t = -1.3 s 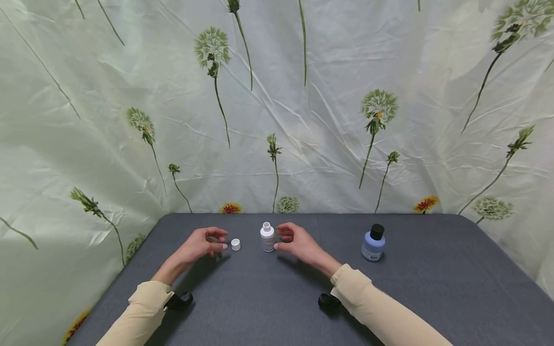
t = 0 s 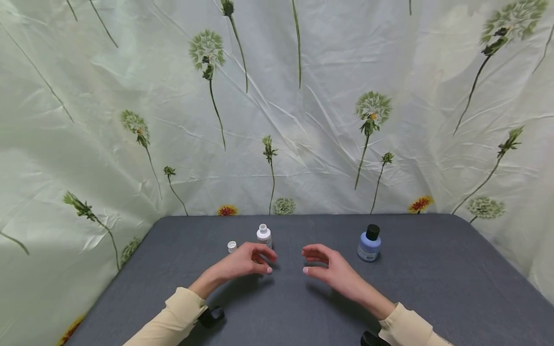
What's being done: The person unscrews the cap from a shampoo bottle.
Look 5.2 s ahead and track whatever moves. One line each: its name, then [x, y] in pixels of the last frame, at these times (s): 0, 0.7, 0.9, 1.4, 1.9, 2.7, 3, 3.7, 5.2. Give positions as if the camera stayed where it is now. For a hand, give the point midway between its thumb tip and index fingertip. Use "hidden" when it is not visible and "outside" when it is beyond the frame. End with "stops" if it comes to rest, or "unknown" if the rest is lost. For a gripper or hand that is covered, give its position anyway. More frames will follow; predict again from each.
left hand: [272, 266] [304, 259] [309, 257] [319, 250] [330, 243] [353, 237] [365, 233] [372, 232] [367, 230]
right hand: [300, 259] [325, 265] [332, 265] [352, 264] [373, 263] [377, 251] [373, 249] [368, 246] [367, 245]

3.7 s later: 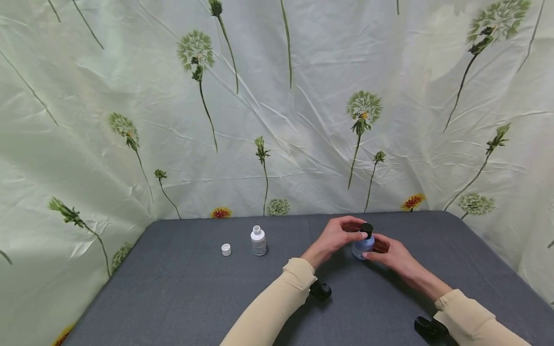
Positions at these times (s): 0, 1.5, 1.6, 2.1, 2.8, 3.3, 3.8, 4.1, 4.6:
blue shampoo bottle with black cap: [363, 244] [361, 244] [361, 244] [356, 245] [341, 245] [334, 249] [327, 254] [325, 258] [318, 262]
left hand: [366, 231] [361, 229] [360, 229] [353, 230] [338, 230] [331, 233] [324, 237] [321, 241] [313, 245]
right hand: [362, 245] [360, 244] [360, 244] [354, 245] [339, 245] [332, 249] [325, 254] [322, 258] [315, 264]

